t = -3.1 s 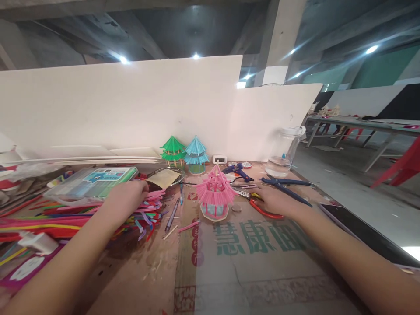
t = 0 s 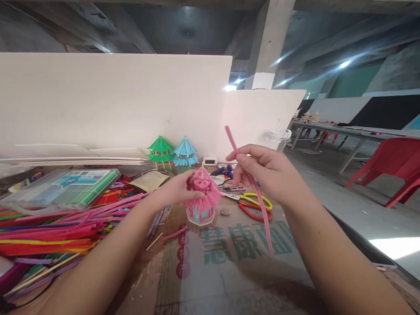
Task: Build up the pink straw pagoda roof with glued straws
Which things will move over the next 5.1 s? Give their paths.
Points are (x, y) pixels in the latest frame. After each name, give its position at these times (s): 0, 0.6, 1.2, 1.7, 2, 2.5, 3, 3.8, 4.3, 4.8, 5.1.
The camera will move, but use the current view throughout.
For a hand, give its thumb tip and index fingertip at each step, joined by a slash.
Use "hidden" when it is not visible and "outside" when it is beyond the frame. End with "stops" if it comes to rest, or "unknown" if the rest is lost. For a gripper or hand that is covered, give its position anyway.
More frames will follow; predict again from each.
long pink pipe cleaner: (255, 185) (244, 228) (218, 176) (217, 172) (214, 171) (208, 168) (214, 236) (237, 229) (227, 234) (188, 231) (171, 203)
left hand: (206, 195)/(205, 177) (200, 162)/(203, 163) (184, 156)/(184, 160) (176, 153)/(176, 159) (173, 153)/(174, 158) (159, 147)/(160, 154) (187, 163)/(186, 170) (193, 164)/(194, 165) (201, 168)/(196, 178) (199, 166)/(197, 175) (194, 167)/(193, 172)
right hand: (232, 156)/(227, 162) (209, 177)/(221, 193) (231, 180)/(224, 185) (238, 178)/(236, 186) (244, 179)/(237, 185) (252, 178)/(246, 180) (205, 186)/(205, 198) (214, 177)/(226, 189) (210, 182)/(222, 193) (216, 171)/(223, 184) (240, 165)/(240, 172)

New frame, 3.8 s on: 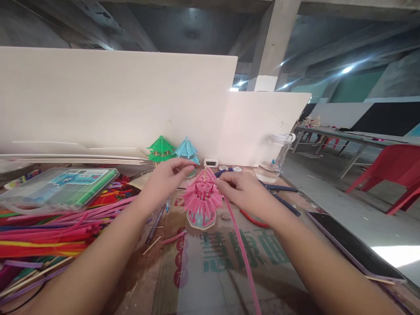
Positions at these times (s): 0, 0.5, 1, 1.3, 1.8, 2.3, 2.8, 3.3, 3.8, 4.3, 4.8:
long pink pipe cleaner: (239, 236) (229, 241) (187, 236) (170, 206) (184, 172) (191, 173) (184, 165) (190, 173) stops
blue hot glue gun: (222, 173) (222, 173) (222, 173) (222, 173) (226, 171) (229, 166) (226, 149) (224, 163) (224, 166) stops
left hand: (194, 166)/(194, 167) (202, 170)/(197, 181) (201, 168)/(198, 177) (196, 169)/(193, 174) (199, 173)/(198, 176) (199, 177)/(194, 184) (194, 167)/(196, 169) (200, 177)/(198, 180) (201, 179)/(196, 185) stops
right hand: (216, 179)/(229, 193) (212, 185)/(224, 197) (218, 174)/(225, 188) (242, 168)/(242, 175) (229, 180)/(230, 174) (230, 175)/(232, 178) (234, 175)/(236, 180) (226, 187)/(238, 191) (226, 189)/(238, 192) stops

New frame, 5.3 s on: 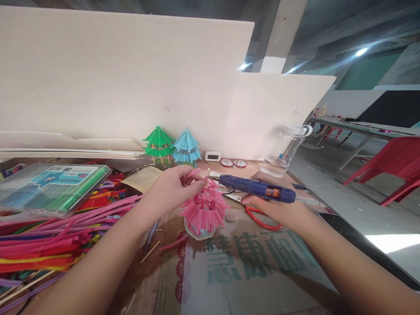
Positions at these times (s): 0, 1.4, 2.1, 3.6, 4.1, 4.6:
long pink pipe cleaner: (194, 174) (189, 171) (189, 171) (188, 172) (148, 201) (182, 209)
blue hot glue gun: (258, 188) (258, 192) (256, 195) (259, 196) (242, 168) (234, 173)
left hand: (203, 182)/(197, 189) (202, 178)/(198, 184) (203, 178)/(197, 185) (202, 178)/(197, 185) (153, 124)/(158, 146) (174, 151)/(177, 170)
right hand: (236, 195)/(251, 197) (240, 202)/(247, 194) (239, 204)/(248, 197) (250, 206)/(249, 199) (235, 171)/(239, 176) (240, 169)/(246, 171)

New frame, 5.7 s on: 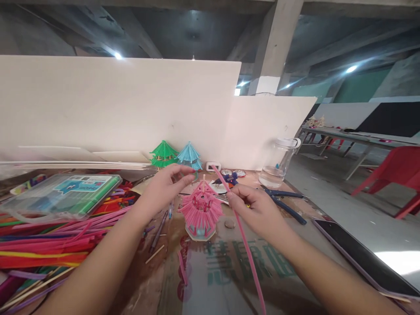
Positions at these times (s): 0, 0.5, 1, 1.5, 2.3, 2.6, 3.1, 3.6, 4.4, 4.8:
long pink pipe cleaner: (243, 234) (256, 229) (241, 242) (256, 246) (232, 249) (228, 247) (227, 249) stops
left hand: (198, 176)/(196, 174) (202, 191)/(203, 191) (199, 181)/(202, 180) (208, 198)/(209, 202) (204, 189)/(202, 191) (206, 190)/(200, 197) stops
right hand: (226, 196)/(238, 211) (242, 185)/(255, 203) (221, 204)/(237, 219) (220, 211)/(238, 225) (216, 202)/(227, 217) (215, 202)/(225, 217) stops

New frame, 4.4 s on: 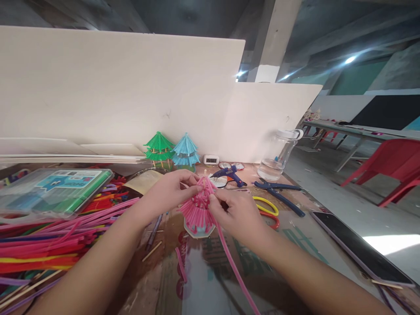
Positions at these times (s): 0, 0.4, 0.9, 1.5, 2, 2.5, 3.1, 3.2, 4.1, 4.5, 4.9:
left hand: (204, 187)/(199, 193) (202, 188)/(199, 193) (205, 187)/(199, 193) (202, 187)/(196, 192) (203, 187)/(198, 193) (203, 188)/(198, 193) (205, 187)/(199, 193) (204, 188)/(199, 194) (211, 183)/(210, 183) (214, 181)/(209, 184) (207, 184)/(202, 181)
right hand: (213, 197)/(223, 213) (211, 198)/(224, 213) (210, 193)/(229, 211) (205, 213)/(205, 232) (208, 205)/(214, 225) (207, 204)/(215, 224) (208, 202)/(213, 217) (208, 202)/(212, 216) (208, 202)/(214, 217) (208, 201)/(212, 216) (206, 203)/(211, 215)

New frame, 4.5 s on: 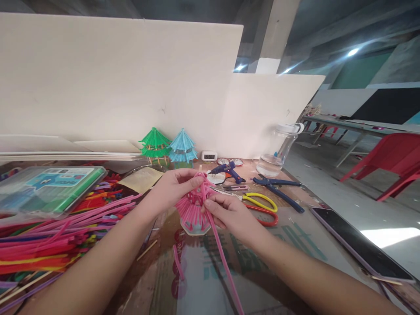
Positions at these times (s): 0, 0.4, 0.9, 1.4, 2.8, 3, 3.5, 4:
long pink pipe cleaner: (219, 245) (219, 245) (223, 246) (223, 253) (223, 253) (223, 253) (228, 262) (228, 256)
left hand: (209, 178)/(204, 181) (202, 181)/(197, 178) (198, 176)/(195, 172) (185, 177)/(180, 181) (190, 189)/(188, 169) (192, 188)/(190, 167) (197, 186)/(199, 186) (197, 194)/(194, 189)
right hand: (202, 199)/(207, 214) (201, 201)/(206, 213) (218, 189)/(225, 203) (238, 193)/(236, 200) (227, 199)/(225, 205) (223, 193)/(224, 203) (218, 193)/(211, 193) (218, 199)/(207, 197)

